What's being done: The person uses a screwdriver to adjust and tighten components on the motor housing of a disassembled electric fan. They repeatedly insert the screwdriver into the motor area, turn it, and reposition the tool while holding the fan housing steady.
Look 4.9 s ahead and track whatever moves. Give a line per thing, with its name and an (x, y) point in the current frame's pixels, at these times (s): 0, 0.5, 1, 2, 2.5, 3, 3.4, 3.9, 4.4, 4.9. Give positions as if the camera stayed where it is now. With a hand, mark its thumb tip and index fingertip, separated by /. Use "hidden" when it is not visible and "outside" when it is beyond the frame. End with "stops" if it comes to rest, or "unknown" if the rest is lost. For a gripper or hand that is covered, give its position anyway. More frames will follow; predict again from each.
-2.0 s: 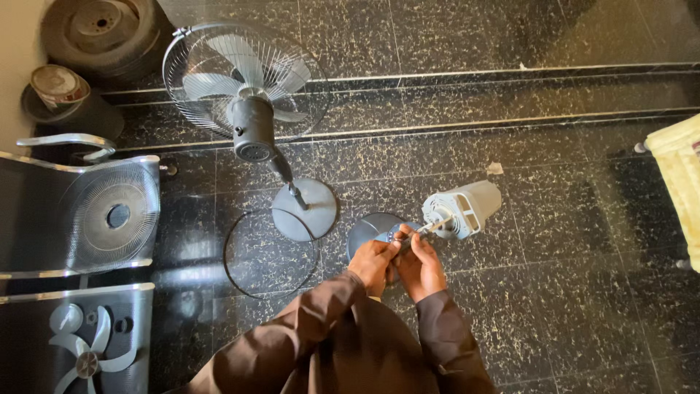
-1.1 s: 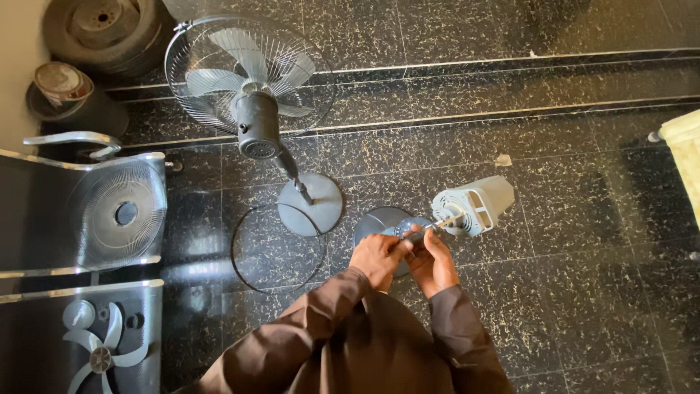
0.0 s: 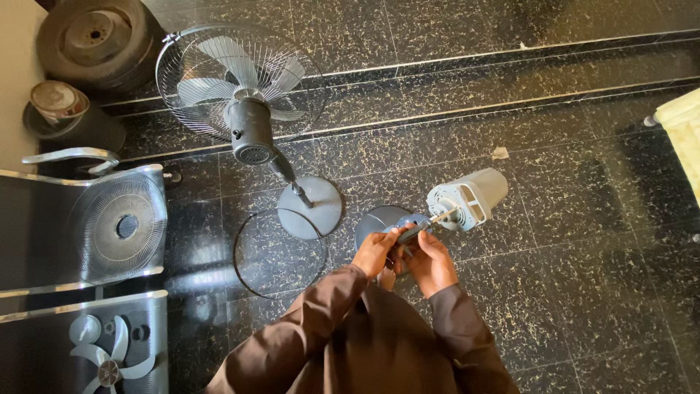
left hand: (396, 228)/(402, 254) (408, 246)/(396, 253) (403, 237)/(405, 264) (414, 248)/(400, 259) (411, 243)/(405, 264) (412, 242)/(410, 263) (421, 250)/(409, 255) (409, 231)/(406, 253) (417, 247)/(408, 251) (418, 244)/(405, 254)
right hand: (423, 234)/(408, 230) (424, 234)/(418, 233) (423, 233)/(415, 231) (429, 231)/(422, 234) (429, 235)/(417, 234) (434, 234)/(418, 232) (432, 229)/(425, 231) (433, 231)/(416, 222) (440, 228)/(427, 228) (431, 231)/(422, 232)

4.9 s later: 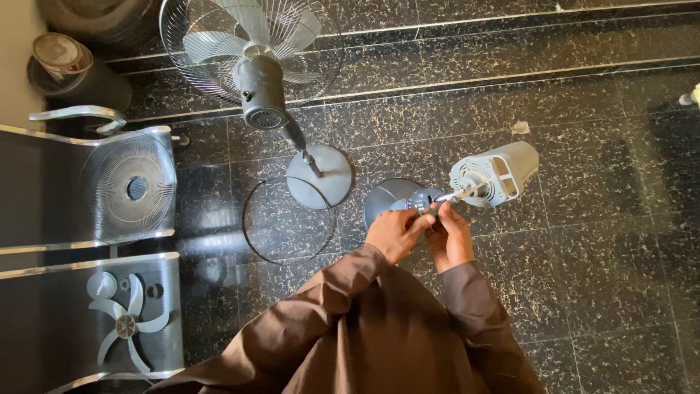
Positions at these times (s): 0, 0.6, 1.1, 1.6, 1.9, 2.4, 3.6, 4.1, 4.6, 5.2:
left hand: (432, 218)/(417, 228) (429, 212)/(420, 221) (432, 220)/(427, 225) (437, 231)/(419, 229) (427, 218)/(417, 228) (431, 215)/(412, 226) (422, 207)/(414, 247) (429, 219)/(413, 217) (416, 202)/(413, 230) (428, 215)/(425, 212)
right hand: (447, 205)/(437, 206) (449, 207)/(441, 202) (456, 206)/(437, 203) (450, 204)/(440, 206) (451, 206)/(436, 202) (456, 199)/(441, 200) (449, 201)/(440, 195) (453, 195)/(443, 201) (476, 202)/(473, 194) (465, 205)/(476, 184)

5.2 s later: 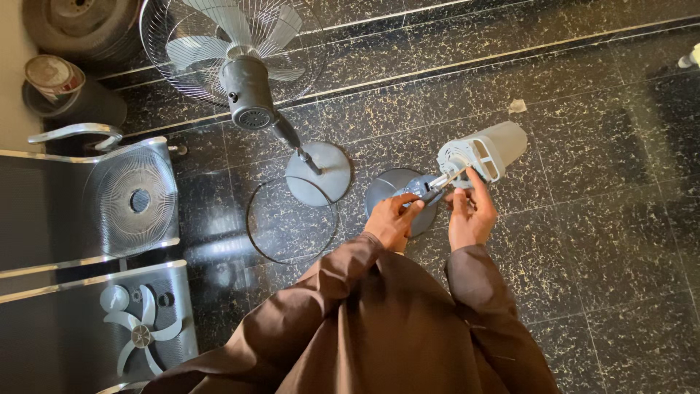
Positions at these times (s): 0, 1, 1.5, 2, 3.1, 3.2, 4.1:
dark-handled screwdriver: (435, 193) (422, 165) (451, 153) (456, 163) (321, 195) (303, 210) outside
small silver screw: hidden hidden hidden hidden (374, 197) (351, 206) (216, 357)
left hand: (421, 205)/(419, 202) (410, 180)/(416, 188) (448, 167)/(444, 169) (453, 175)/(455, 170) (333, 208)/(338, 218) (314, 223)/(321, 230) outside
right hand: (458, 192)/(468, 170) (460, 189)/(466, 170) (459, 189)/(466, 169) (463, 186)/(462, 175) (378, 201)/(378, 200) (354, 210)/(354, 210) (219, 358)/(220, 355)

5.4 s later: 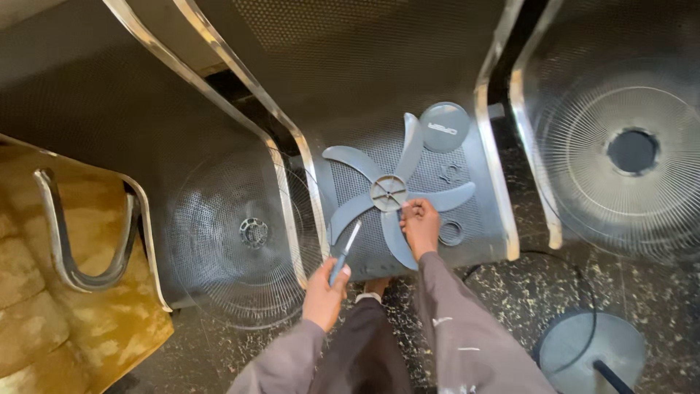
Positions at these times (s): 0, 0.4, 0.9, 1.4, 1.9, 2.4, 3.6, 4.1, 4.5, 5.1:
dark-handled screwdriver: (345, 253) (346, 254) (367, 283) outside outside outside outside outside outside outside
left hand: (348, 269)/(346, 270) (350, 268)/(349, 271) (363, 303)/(358, 317) outside outside outside outside outside outside outside
right hand: (404, 204)/(406, 208) (406, 208)/(406, 201) (487, 270)/(460, 260) outside outside outside outside outside outside outside

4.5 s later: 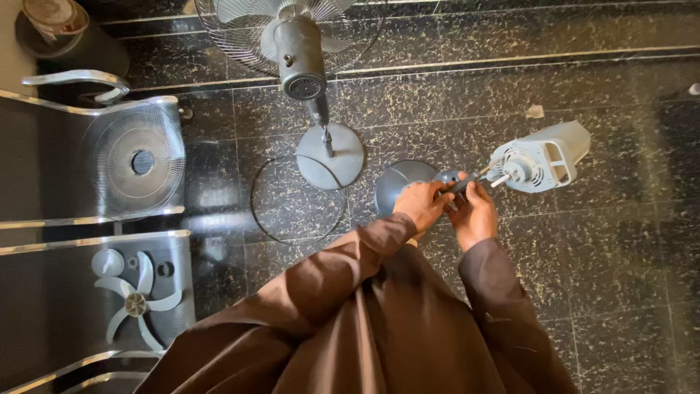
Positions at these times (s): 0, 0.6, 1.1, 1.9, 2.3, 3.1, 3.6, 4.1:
dark-handled screwdriver: (467, 181) (464, 178) (467, 173) (465, 170) (466, 173) (462, 174) (453, 172) (454, 173)
left hand: (452, 196)/(448, 189) (450, 193)/(444, 185) (446, 181)/(442, 183) (444, 180)/(440, 173) (444, 174)/(438, 189) (446, 189)/(438, 181) (433, 182)/(426, 177) (437, 183)/(430, 179)
right hand: (472, 184)/(462, 176) (470, 182)/(464, 171) (471, 177)/(465, 168) (471, 174)/(465, 166) (469, 178)/(462, 167) (476, 168)/(461, 159) (508, 178)/(490, 185) (523, 171)/(514, 183)

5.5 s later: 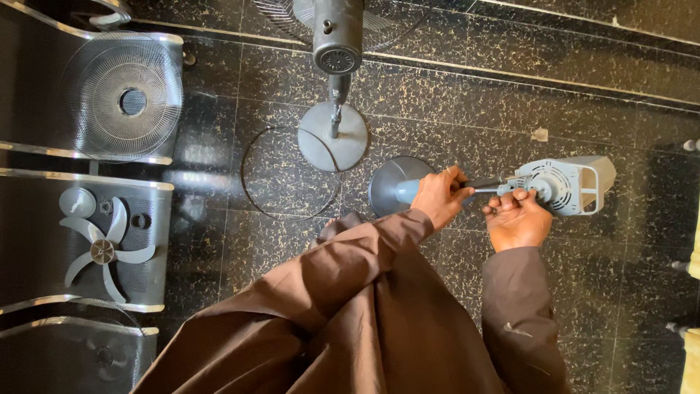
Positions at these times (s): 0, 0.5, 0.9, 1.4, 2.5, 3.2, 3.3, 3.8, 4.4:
left hand: (471, 191)/(463, 185) (473, 194)/(464, 188) (475, 188)/(465, 195) (477, 186)/(465, 190) (471, 196)/(454, 197) (475, 195)/(462, 190) (479, 195)/(463, 190) (487, 190)/(470, 193) (464, 184)/(459, 205)
right hand: (534, 192)/(521, 200) (529, 191)/(517, 199) (525, 193)/(511, 201) (491, 198)/(480, 186) (491, 187)/(485, 182) (499, 188)/(495, 175) stops

